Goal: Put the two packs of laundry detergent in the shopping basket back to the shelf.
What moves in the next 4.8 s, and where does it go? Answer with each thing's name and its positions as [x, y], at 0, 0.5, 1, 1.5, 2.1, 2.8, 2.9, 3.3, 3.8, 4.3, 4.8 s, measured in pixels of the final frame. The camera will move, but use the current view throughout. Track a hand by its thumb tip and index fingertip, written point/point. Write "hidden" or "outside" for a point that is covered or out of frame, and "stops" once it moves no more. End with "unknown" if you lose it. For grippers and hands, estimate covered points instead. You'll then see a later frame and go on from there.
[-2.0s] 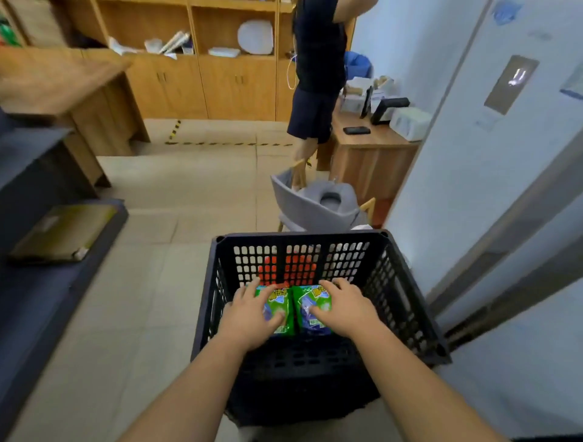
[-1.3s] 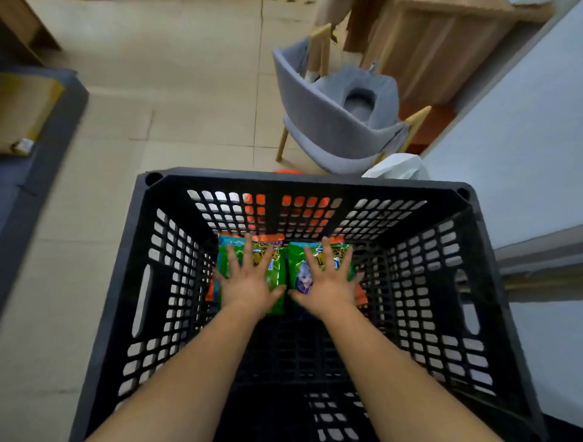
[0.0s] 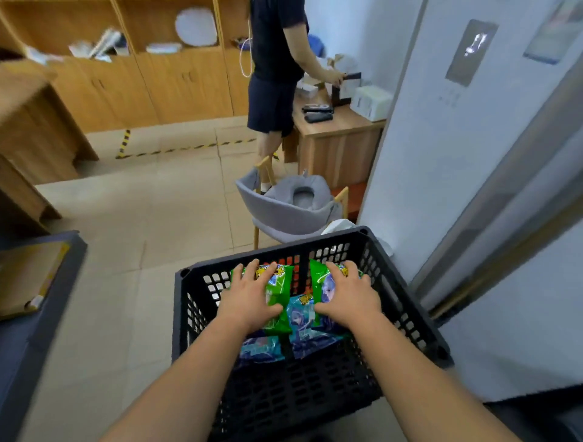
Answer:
green packet: [265, 296] [446, 389] hidden hidden hidden hidden hidden hidden hidden hidden hidden
green packet: [333, 292] outside hidden hidden hidden hidden hidden hidden hidden hidden hidden
left hand: [281, 303]/[274, 258] [455, 409]/[485, 340] unknown
right hand: [313, 304]/[327, 258] outside unknown

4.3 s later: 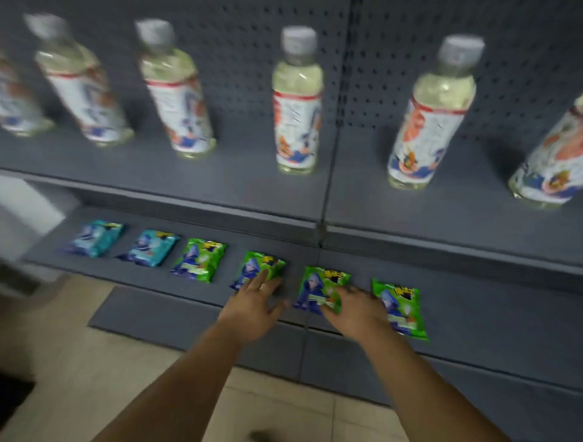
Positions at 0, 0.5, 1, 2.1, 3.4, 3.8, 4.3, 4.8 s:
left hand: [288, 300]/[279, 276] outside outside outside outside outside outside outside
right hand: [321, 304]/[332, 286] outside/[42, 305] outside outside outside outside outside outside

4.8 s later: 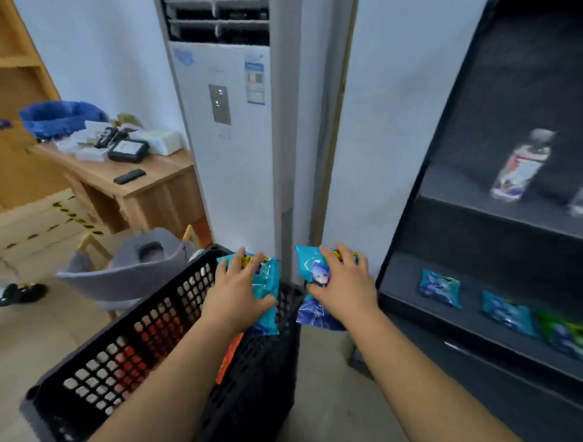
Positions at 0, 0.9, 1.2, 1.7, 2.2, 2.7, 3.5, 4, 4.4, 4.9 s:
teal packet: [251, 294] outside outside outside outside outside outside outside stops
teal packet: [322, 287] outside outside hidden hidden outside outside outside stops
left hand: [272, 294]/[261, 249] outside outside outside outside outside outside outside outside outside
right hand: [311, 283]/[321, 244] outside outside unknown

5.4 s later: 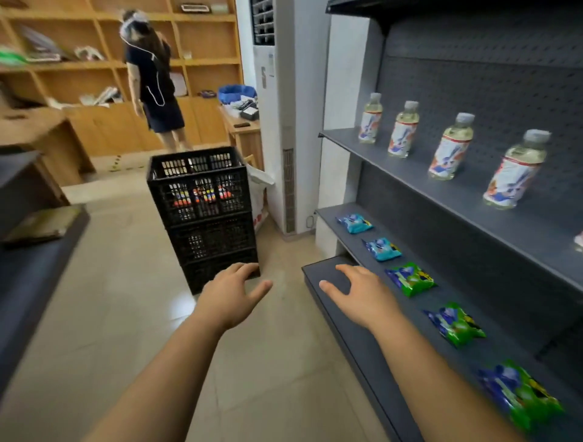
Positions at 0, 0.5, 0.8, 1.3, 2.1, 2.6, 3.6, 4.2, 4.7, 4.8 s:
orange Tide detergent pack: [183, 198] [183, 198] [183, 198] [183, 198] [183, 198] [183, 198] [182, 198] [184, 179] [181, 148] [182, 146]
orange Tide detergent pack: [214, 194] [214, 194] [214, 194] [214, 194] [214, 194] [214, 194] [214, 194] [209, 179] [204, 151] [204, 149]
left hand: [272, 281]/[258, 263] [186, 192]/[173, 185] [176, 165]/[165, 163] [183, 146]/[177, 141] [189, 167]/[185, 165] [198, 192]/[193, 187] [191, 198]/[188, 193] [188, 178]/[188, 176] [184, 157]/[184, 150] [184, 155]/[185, 147]
right hand: [321, 281]/[336, 264] [220, 181]/[231, 172] [201, 160]/[211, 153] [203, 142]/[210, 137] [198, 166]/[203, 163] [201, 193]/[203, 186] [206, 197]/[207, 191] [207, 178]/[206, 175] [202, 151]/[202, 145] [203, 148]/[204, 142]

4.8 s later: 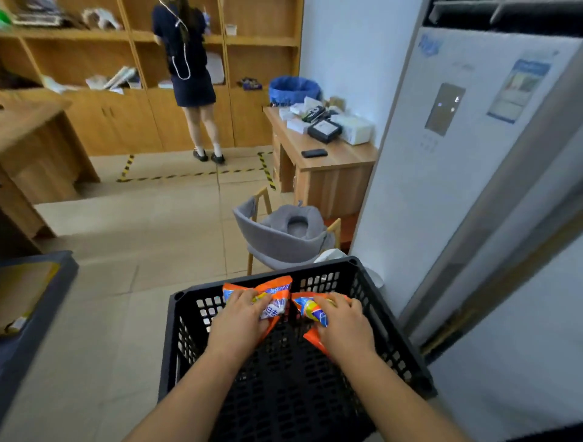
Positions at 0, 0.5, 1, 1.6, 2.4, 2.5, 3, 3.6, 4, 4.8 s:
orange Tide detergent pack: [258, 305] [419, 386] hidden hidden hidden hidden hidden hidden hidden hidden
orange Tide detergent pack: [319, 320] outside hidden hidden hidden hidden hidden hidden hidden hidden
left hand: [264, 339]/[267, 309] [430, 432]/[444, 400] unknown
right hand: [317, 320]/[314, 291] outside unknown

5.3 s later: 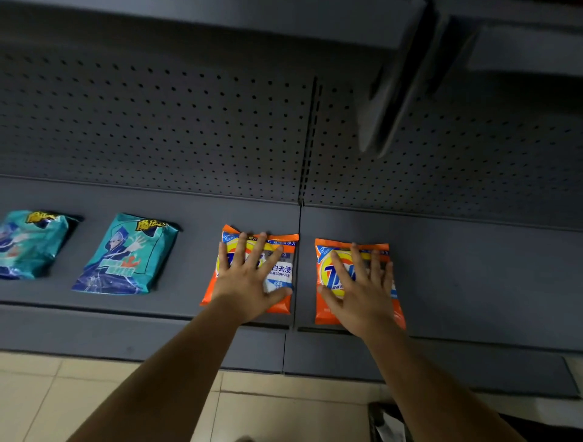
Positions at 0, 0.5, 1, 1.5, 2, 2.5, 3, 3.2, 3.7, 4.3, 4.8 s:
left hand: [290, 286]/[279, 242] [290, 284]/[277, 240] [296, 283]/[276, 233] [289, 285]/[273, 239] [286, 284]/[268, 246] [262, 280]/[246, 234] [132, 266]/[139, 230] [145, 255]/[152, 220] [150, 256]/[152, 219] outside outside
right hand: [321, 285]/[336, 250] [316, 281]/[336, 244] [319, 274]/[339, 238] [327, 278]/[342, 244] [329, 277]/[341, 241] [313, 274]/[331, 234] [212, 274]/[239, 251] [200, 261]/[229, 229] [199, 263]/[232, 232] [169, 259]/[199, 232] outside/[49, 240]

